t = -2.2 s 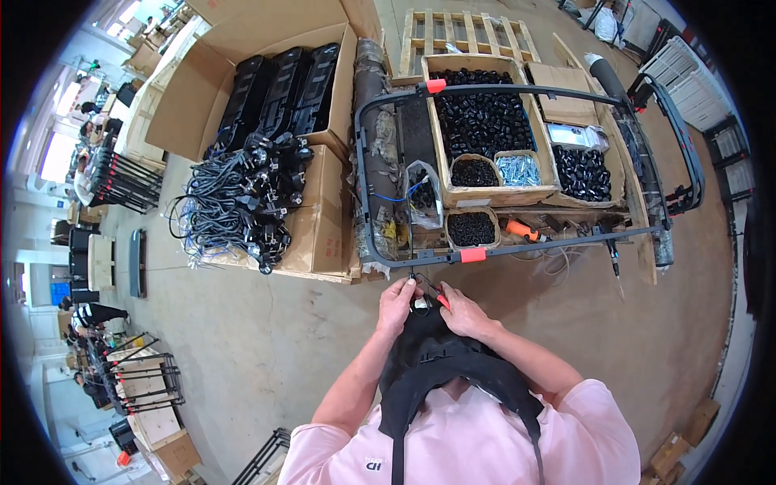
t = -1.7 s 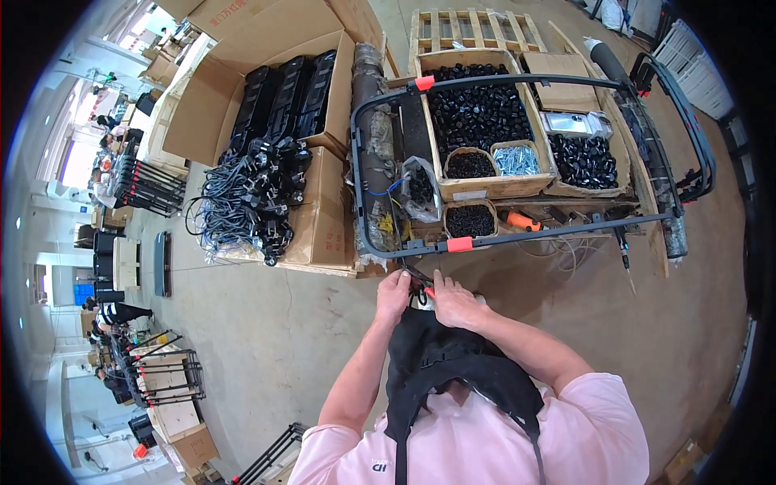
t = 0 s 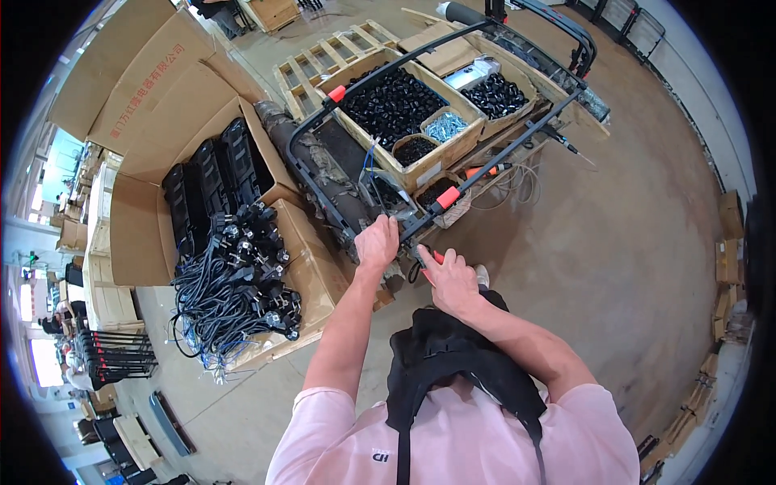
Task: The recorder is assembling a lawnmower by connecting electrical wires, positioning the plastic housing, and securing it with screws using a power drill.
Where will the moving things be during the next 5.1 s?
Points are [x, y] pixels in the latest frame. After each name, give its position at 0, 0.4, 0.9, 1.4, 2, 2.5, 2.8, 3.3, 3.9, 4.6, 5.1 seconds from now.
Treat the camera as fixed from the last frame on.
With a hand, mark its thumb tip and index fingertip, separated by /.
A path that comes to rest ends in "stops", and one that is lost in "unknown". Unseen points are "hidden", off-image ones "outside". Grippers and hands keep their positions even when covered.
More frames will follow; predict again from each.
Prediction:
red-handled pliers: [429, 258] [430, 262] [430, 261] [432, 260] [444, 246] [423, 233] stops
black vented plastic housing cover: [213, 179] [213, 179] [213, 179] [213, 179] [213, 179] [213, 179] [213, 179] [212, 182] [207, 153] [343, 178] [349, 189]
black power cord with blue wire ends: [390, 236] [392, 239] [391, 242] [396, 240] [397, 238] [403, 234] [410, 266] stops
left hand: [394, 217]/[386, 229] [393, 217]/[386, 230] [390, 217]/[382, 230] [389, 216]/[381, 230] [387, 218]/[382, 232] [394, 220]/[382, 220] [305, 177]/[299, 177] [236, 199]/[230, 207] [212, 161]/[211, 169] [364, 234]/[339, 234] [371, 245]/[348, 239]
right hand: [436, 278]/[422, 247] [435, 280]/[424, 250] [423, 278]/[418, 250] [440, 282]/[423, 254] [443, 259]/[450, 254] [425, 256]/[426, 256] [457, 261]/[456, 261] [494, 229]/[493, 230] [461, 158]/[458, 155] [369, 182]/[372, 184] [370, 195]/[373, 194]

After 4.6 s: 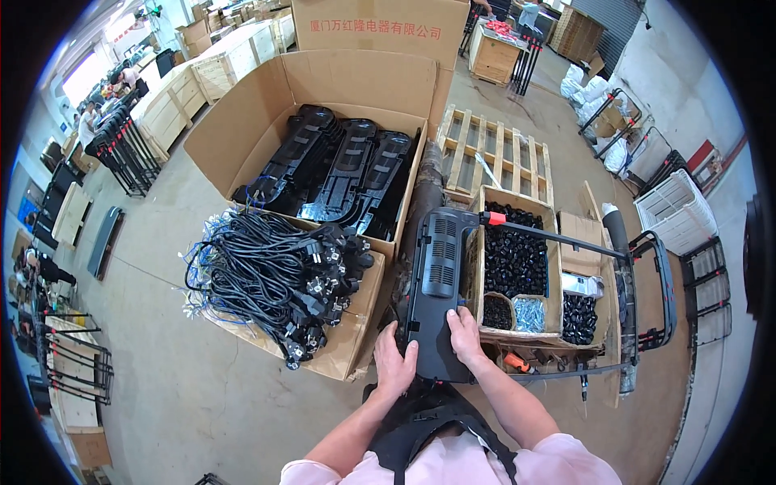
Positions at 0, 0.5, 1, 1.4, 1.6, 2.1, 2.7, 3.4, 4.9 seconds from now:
orange pneumatic screwdriver: [517, 361] [517, 361] [517, 361] [517, 361] [517, 361] [508, 363] [528, 365] [575, 389] [504, 291]
handful of small black screws: hidden hidden hidden hidden [473, 365] [463, 361] [485, 362] [502, 351] [425, 345]
left hand: [413, 345]/[395, 326] [407, 353]/[395, 331] [457, 336]/[457, 330] [468, 373]/[481, 369] [461, 373]/[472, 370] [471, 365]/[467, 368] [494, 357]/[495, 365] [511, 339]/[514, 344] [423, 328]/[430, 322]
right hand: [451, 311]/[449, 310] [439, 315]/[440, 312] [533, 346]/[525, 342] [537, 408]/[529, 408] [515, 413]/[508, 414] [494, 363]/[489, 363] [518, 357]/[515, 359] [552, 389]/[568, 371] [485, 303]/[490, 272]

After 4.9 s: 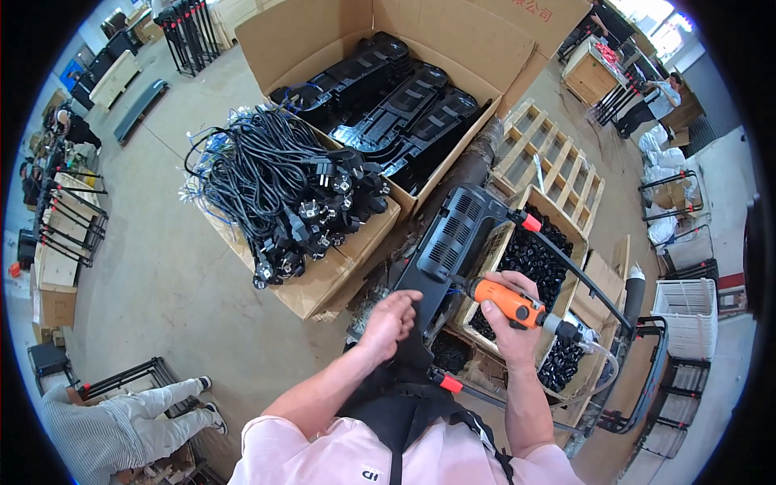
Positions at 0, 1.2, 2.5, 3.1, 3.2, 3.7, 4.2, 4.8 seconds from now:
orange pneumatic screwdriver: [509, 303] [469, 254] [492, 288] [517, 394] [511, 400] [507, 414] [483, 399] [451, 391]
handful of small black screws: [404, 318] hidden [425, 343] [437, 374] [432, 384] [435, 389] [416, 393] [403, 391]
left hand: [410, 299]/[420, 296] [418, 278]/[414, 262] [427, 319]/[441, 325] [442, 351]/[449, 357] [439, 359]/[446, 366] [442, 366]/[450, 370] [417, 374]/[429, 380] [406, 372]/[415, 375]
right hand: [484, 305]/[504, 276] [443, 258]/[458, 230] [466, 293]/[483, 261] [500, 397]/[516, 368] [496, 403]/[511, 376] [488, 415]/[505, 391] [463, 401]/[478, 376] [435, 393]/[440, 374]

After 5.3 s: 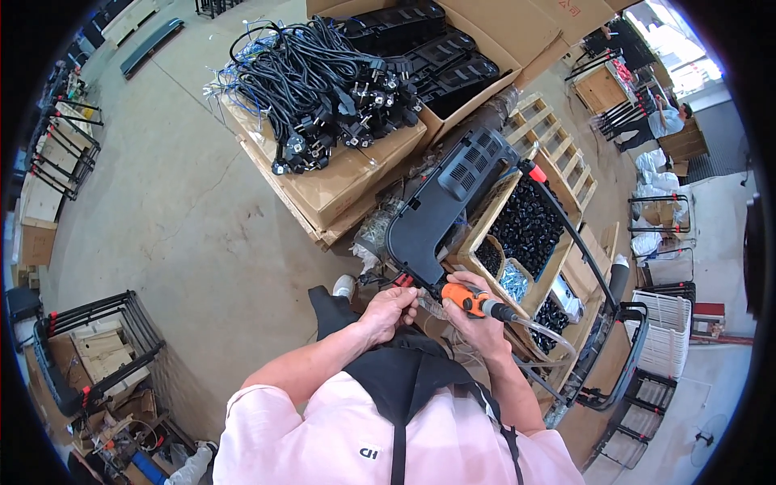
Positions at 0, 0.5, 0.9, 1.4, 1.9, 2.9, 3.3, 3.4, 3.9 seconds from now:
orange pneumatic screwdriver: [467, 299] [475, 308] [463, 292] [436, 279] [441, 275] [471, 258] [449, 226] [444, 223] [439, 224]
handful of small black screws: [404, 312] [408, 297] [409, 298] [405, 306] [401, 309] [406, 261] [411, 272] [410, 273] [401, 274]
left hand: [415, 289]/[420, 295] [410, 273]/[420, 279] [407, 273]/[421, 282] [411, 284]/[422, 292] [409, 289]/[420, 294] [407, 235]/[419, 241] [416, 248]/[428, 260] [417, 250]/[426, 263] [407, 250]/[420, 258]
right hand: [448, 306]/[457, 281] [452, 310]/[466, 281] [441, 295]/[453, 266] [418, 284]/[423, 261] [419, 280]/[425, 254] [446, 261]/[464, 231] [429, 230]/[444, 202] [424, 227]/[437, 201] [416, 226]/[423, 205]

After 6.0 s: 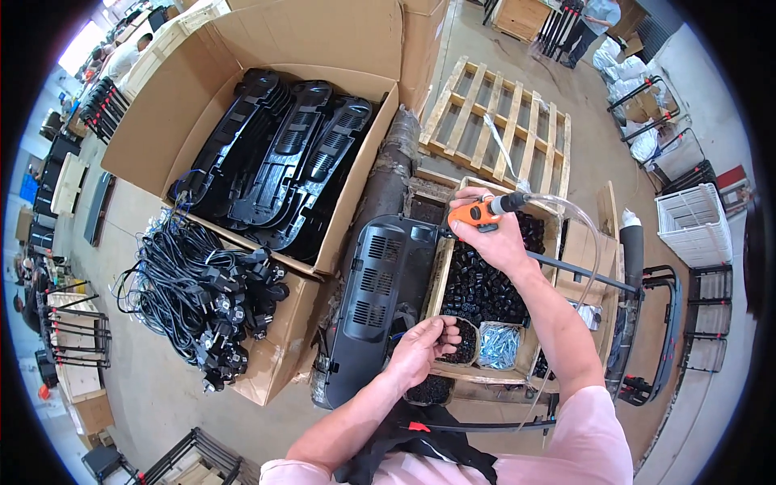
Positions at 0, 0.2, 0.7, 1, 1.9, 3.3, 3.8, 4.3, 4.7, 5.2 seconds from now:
orange pneumatic screwdriver: [477, 212] [462, 205] [464, 203] [478, 222] [465, 220] [420, 186] [450, 222] [435, 266] [419, 257] [384, 221]
handful of small black screws: [439, 341] [439, 336] [430, 310] [424, 276] [420, 253] [428, 322] [413, 307] [395, 280] [388, 279] [410, 316]
left hand: [437, 321]/[452, 322] [438, 318]/[452, 316] [432, 288]/[442, 287] [416, 252]/[429, 254] [405, 229]/[417, 229] [427, 299]/[438, 301] [407, 286]/[417, 282] [380, 257]/[392, 259] [373, 258]/[386, 255] [405, 297]/[417, 292]
right hand: [456, 225]/[461, 198] [446, 223]/[447, 204] [443, 223]/[446, 202] [452, 236]/[456, 203] [440, 235]/[445, 198] [405, 207]/[407, 189] [426, 238]/[430, 204] [409, 283]/[414, 241] [393, 273]/[400, 232] [363, 237]/[368, 207]

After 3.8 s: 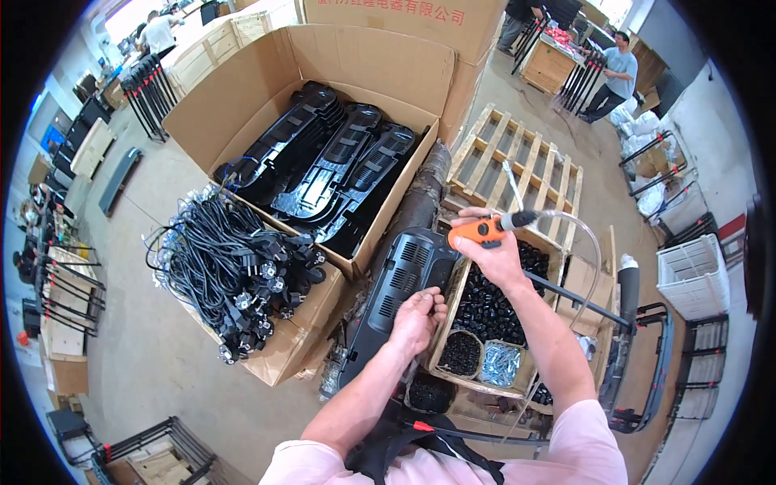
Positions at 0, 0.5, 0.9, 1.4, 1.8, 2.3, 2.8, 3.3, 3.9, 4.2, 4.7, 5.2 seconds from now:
orange pneumatic screwdriver: [479, 232] [466, 261] [455, 253] [425, 225] [420, 222] [417, 223] [449, 233] [572, 372] [575, 421] [567, 419] [553, 400] [526, 329]
handful of small black screws: [432, 312] [421, 284] [415, 282] [428, 318] [427, 339] [416, 367] [406, 380] [431, 393] hidden hidden hidden hidden
small black plastic cap: hidden hidden hidden hidden hidden hidden hidden hidden hidden [440, 308] [461, 299] [454, 382]
left hand: [430, 292]/[438, 290] [410, 262]/[421, 265] [404, 262]/[417, 260] [427, 301]/[438, 298] [425, 322]/[436, 321] [416, 351]/[428, 351] [408, 365]/[423, 368] [443, 393]/[434, 393] [438, 332]/[441, 326] [438, 322]/[436, 317] [458, 306]/[462, 297] [451, 367]/[460, 369]
right hand: [459, 242]/[465, 216] [444, 272]/[451, 240] [432, 264]/[440, 233] [405, 236]/[412, 212] [401, 237]/[405, 223] [400, 239]/[404, 223] [422, 246]/[433, 221] [558, 371]/[574, 346] [569, 417]/[581, 403] [559, 416]/[570, 401] [544, 395]/[555, 381] [515, 324]/[517, 326]

